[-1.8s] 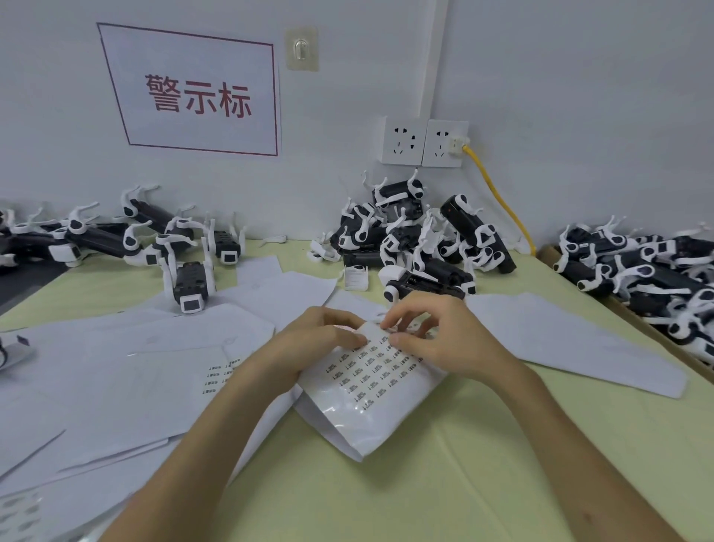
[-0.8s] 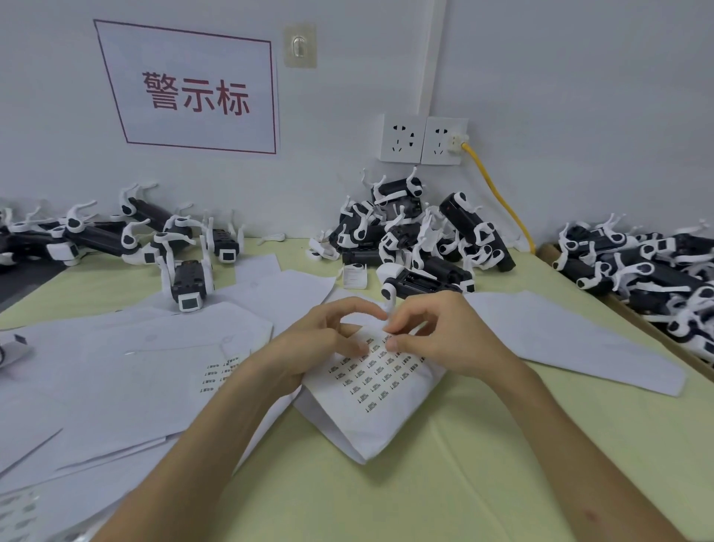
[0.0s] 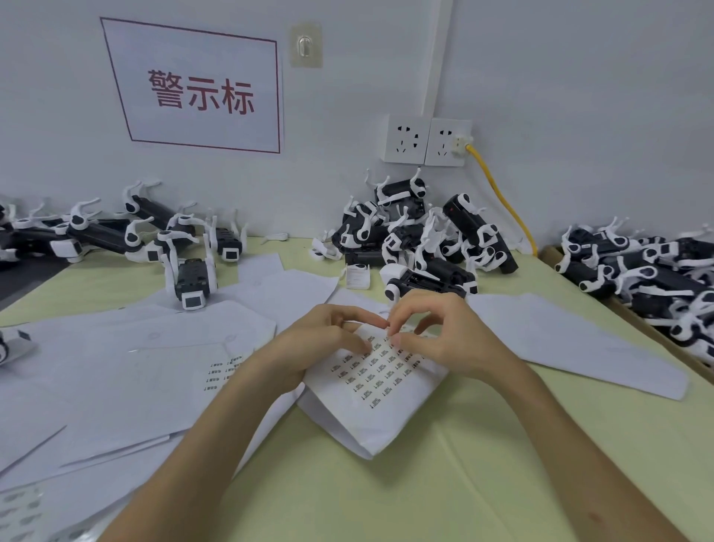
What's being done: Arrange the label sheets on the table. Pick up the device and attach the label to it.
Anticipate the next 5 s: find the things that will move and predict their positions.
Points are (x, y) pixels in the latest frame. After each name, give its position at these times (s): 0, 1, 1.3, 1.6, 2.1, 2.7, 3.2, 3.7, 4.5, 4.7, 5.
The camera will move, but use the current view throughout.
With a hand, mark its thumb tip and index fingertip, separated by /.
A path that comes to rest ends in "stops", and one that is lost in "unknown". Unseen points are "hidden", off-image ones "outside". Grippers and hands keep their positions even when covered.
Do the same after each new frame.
white sheet of small labels: (374, 382) (408, 411) stops
black and white robot dog toy: (424, 286) (424, 286) (424, 286) (424, 286) (424, 289) (377, 285) (348, 281) (374, 296) (377, 303) stops
left hand: (367, 355)/(389, 331) (381, 309)/(383, 316) (384, 316)/(385, 321) (368, 308)/(379, 307) (357, 311)/(372, 312) (372, 308)/(366, 260) (365, 277)/(371, 281) (411, 327)/(387, 295) (410, 337)/(380, 292) stops
right hand: (390, 340)/(392, 337) (396, 307)/(394, 299) (389, 319)/(390, 317) (414, 297)/(416, 300) (419, 315)/(446, 262) (387, 314)/(411, 241) (429, 272)/(424, 273) (398, 291)/(397, 297) (393, 295)/(393, 299) stops

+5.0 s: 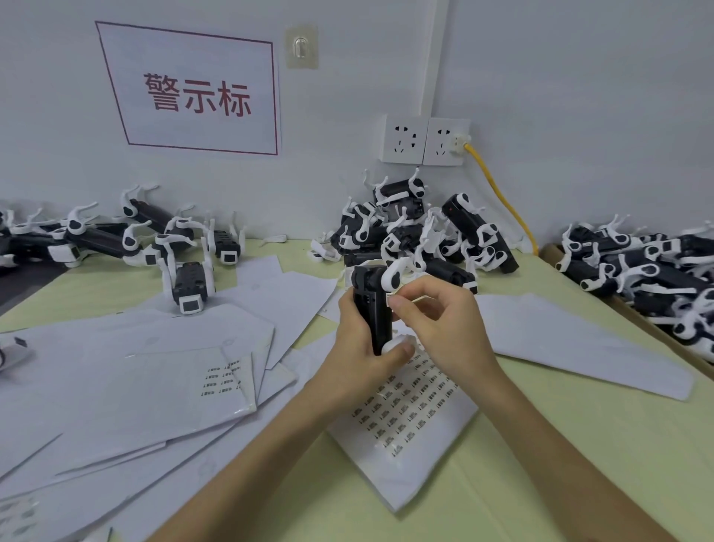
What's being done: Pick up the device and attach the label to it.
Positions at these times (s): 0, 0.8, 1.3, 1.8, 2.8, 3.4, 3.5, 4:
black and white robot dog toy: (374, 307) (373, 304) (374, 305) (372, 307) (374, 313) (349, 305) (347, 301) (370, 328)
left hand: (409, 339)/(377, 290) (406, 336)/(388, 277) (400, 339)/(386, 280) (380, 283)/(392, 298) (383, 298)/(393, 310) (349, 298)/(365, 314) (345, 296)/(365, 316) (377, 302)/(387, 318)
right hand: (390, 297)/(392, 304) (390, 298)/(394, 308) (389, 300)/(404, 315) (404, 285)/(391, 314) (395, 295)/(393, 321) (427, 284)/(418, 300) (433, 278)/(420, 287) (429, 269)/(402, 251)

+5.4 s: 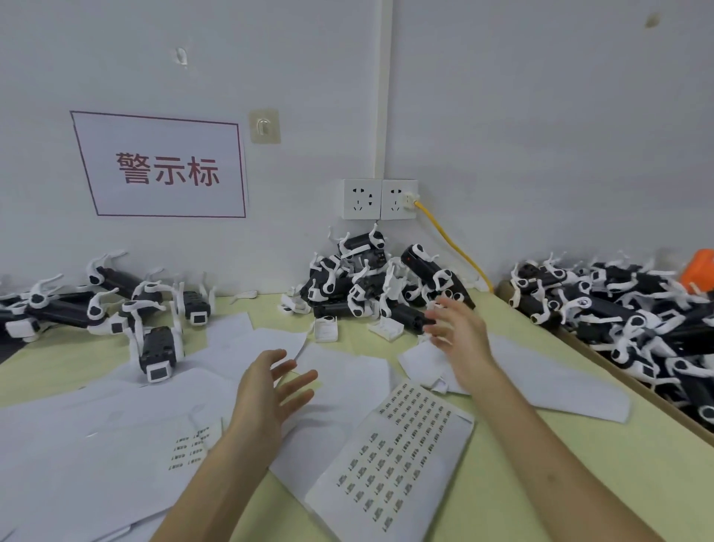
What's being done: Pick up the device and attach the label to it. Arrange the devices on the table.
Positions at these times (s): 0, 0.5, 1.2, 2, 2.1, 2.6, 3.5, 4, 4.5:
black and white robot dog toy: (157, 350) (157, 350) (157, 350) (164, 357) (165, 355) (173, 351) (250, 381) (250, 381) (310, 354)
black and white robot dog toy: (65, 313) (65, 313) (65, 313) (78, 309) (80, 306) (118, 307) (170, 343) (183, 340) (170, 361)
black and white robot dog toy: (9, 323) (9, 323) outside (10, 302) (22, 299) (51, 295) (85, 335) (111, 365) (111, 365)
black and white robot dog toy: (195, 306) (195, 306) (195, 306) (195, 306) (195, 306) (198, 299) (244, 322) stops
black and white robot dog toy: (119, 283) (119, 283) (119, 283) (119, 283) (119, 283) (144, 276) (200, 279) stops
black and white robot dog toy: (133, 313) (133, 313) (133, 313) (133, 313) (133, 313) (163, 314) (162, 307) (163, 310) (164, 315)
left hand: (282, 356)/(289, 355) (244, 346)/(259, 340) (56, 319)/(1, 321) (93, 298)/(69, 310) (97, 293)/(80, 306) (116, 286)/(95, 282) (176, 359)/(186, 313) (169, 350)/(205, 286) (296, 315)/(315, 319)
right hand: (435, 315)/(433, 300) (376, 519)/(330, 462) (267, 378)/(231, 355) (137, 335)/(158, 323) (142, 335)/(170, 330) (194, 315)/(196, 309) (300, 326)/(294, 310) (272, 394)/(259, 351) (330, 309)/(324, 321)

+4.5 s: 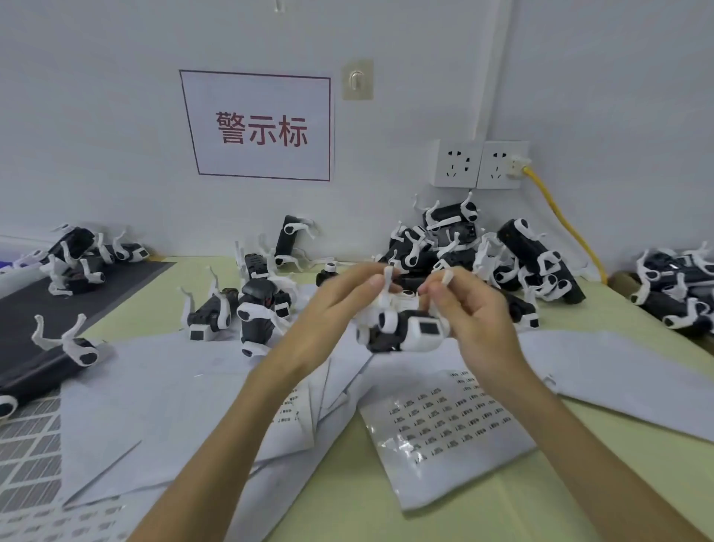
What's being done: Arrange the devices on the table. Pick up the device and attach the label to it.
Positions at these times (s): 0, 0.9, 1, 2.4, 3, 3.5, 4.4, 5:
white sheet of small labels: (446, 427) (448, 421) (437, 414) (417, 387) (418, 390) (437, 389) (442, 404) (442, 404)
black and white robot dog toy: (402, 330) (367, 303) (377, 309) (351, 316) (351, 318) (348, 325) stops
left hand: (389, 285)/(408, 292) (417, 343)/(400, 340) (424, 355)/(409, 342) (407, 344)/(405, 321) (407, 345)/(420, 328) (412, 351)/(425, 332) (416, 333)/(417, 336) (413, 323)/(424, 333)
right hand: (427, 283)/(419, 296) (433, 374)/(433, 376) (431, 364)/(430, 367) (419, 344)/(420, 331) (421, 342)/(419, 334) (457, 329)/(430, 313) (421, 324)/(419, 321) (431, 324)/(434, 327)

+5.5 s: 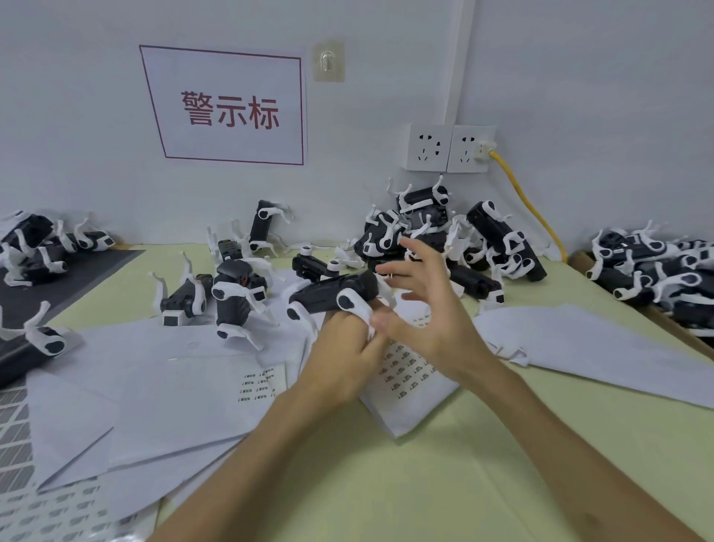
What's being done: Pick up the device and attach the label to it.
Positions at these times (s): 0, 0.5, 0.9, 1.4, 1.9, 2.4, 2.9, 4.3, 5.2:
black and white robot dog toy: (335, 295) (354, 265) (412, 280) (383, 311) (367, 293) (374, 295) (375, 295) (376, 296) (350, 295)
left hand: (387, 320)/(390, 340) (404, 330)/(406, 309) (359, 277)/(360, 280) (395, 304)/(384, 262) (390, 314)/(352, 250) (401, 317)/(356, 249) (403, 318)/(358, 250) (397, 320)/(355, 249) (352, 263)/(351, 257)
right hand: (373, 321)/(395, 246) (391, 285)/(428, 230) (451, 252)/(472, 223) (418, 264)/(429, 231) (399, 285)/(398, 285) (396, 283)/(395, 282) (395, 282)/(393, 282) (397, 287)/(399, 291) (373, 308)/(367, 292)

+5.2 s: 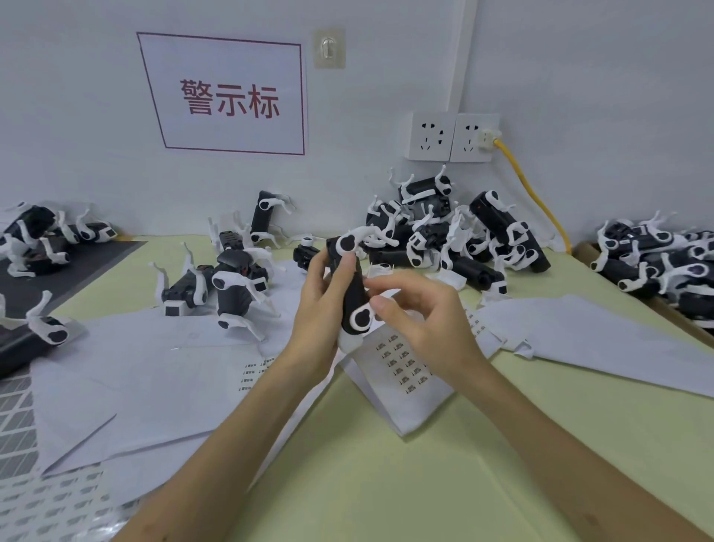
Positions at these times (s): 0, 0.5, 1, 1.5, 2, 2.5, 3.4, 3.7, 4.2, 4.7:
black and white robot dog toy: (350, 285) (347, 291) (343, 292) (341, 295) (344, 290) (345, 291) (402, 251) (512, 229) hidden hidden
black and white robot dog toy: (235, 291) (235, 291) (235, 291) (235, 291) (235, 291) (235, 291) (235, 291) (246, 264) (222, 267) (368, 269)
left hand: (353, 253)/(352, 247) (352, 267)/(365, 261) (343, 275)/(358, 265) (340, 277)/(355, 274) (347, 268)/(358, 263) (349, 289)/(360, 269) (309, 243)/(329, 254) (270, 264)/(229, 232) (233, 271)/(216, 252) (388, 304)/(369, 235)
right hand: (373, 298)/(367, 282) (367, 308)/(361, 291) (364, 312)/(358, 292) (361, 316)/(355, 295) (372, 305)/(361, 290) (405, 279)/(392, 262) (437, 249)/(431, 253) (543, 226)/(519, 237) (499, 231)/(488, 223) (357, 273)/(357, 244)

